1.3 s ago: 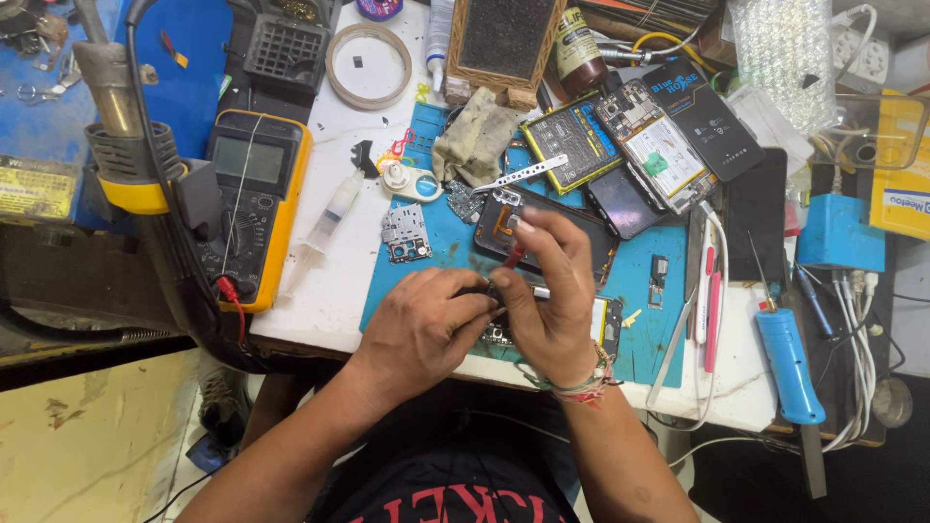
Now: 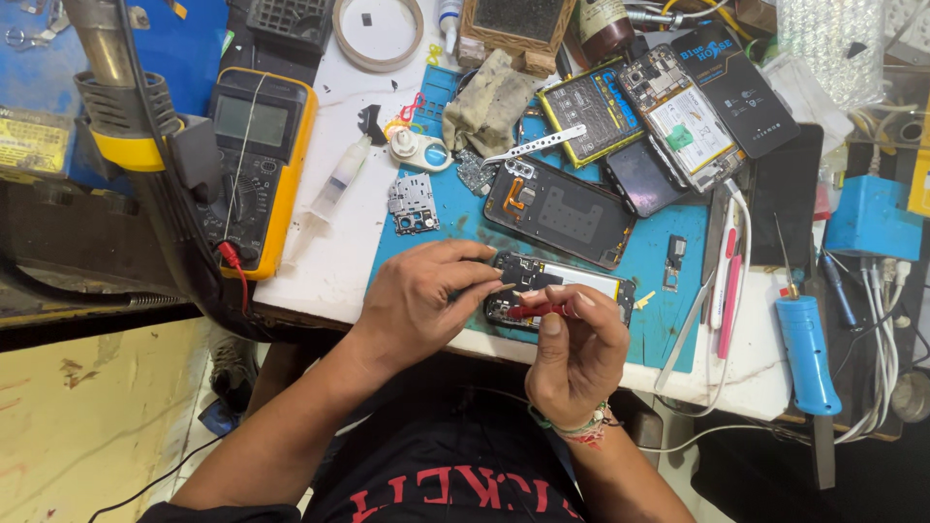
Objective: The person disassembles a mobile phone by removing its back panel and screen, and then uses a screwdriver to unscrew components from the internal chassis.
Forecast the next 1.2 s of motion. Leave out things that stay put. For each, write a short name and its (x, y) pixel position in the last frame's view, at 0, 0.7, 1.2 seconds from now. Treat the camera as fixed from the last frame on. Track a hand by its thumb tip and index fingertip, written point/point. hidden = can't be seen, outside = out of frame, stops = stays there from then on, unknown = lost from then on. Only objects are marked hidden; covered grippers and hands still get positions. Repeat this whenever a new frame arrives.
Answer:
left hand: (493, 287)/(491, 271) (490, 293)/(492, 275) (554, 231)/(553, 217)
right hand: (550, 322)/(578, 299) (505, 329)/(498, 328) (497, 330)/(497, 333)

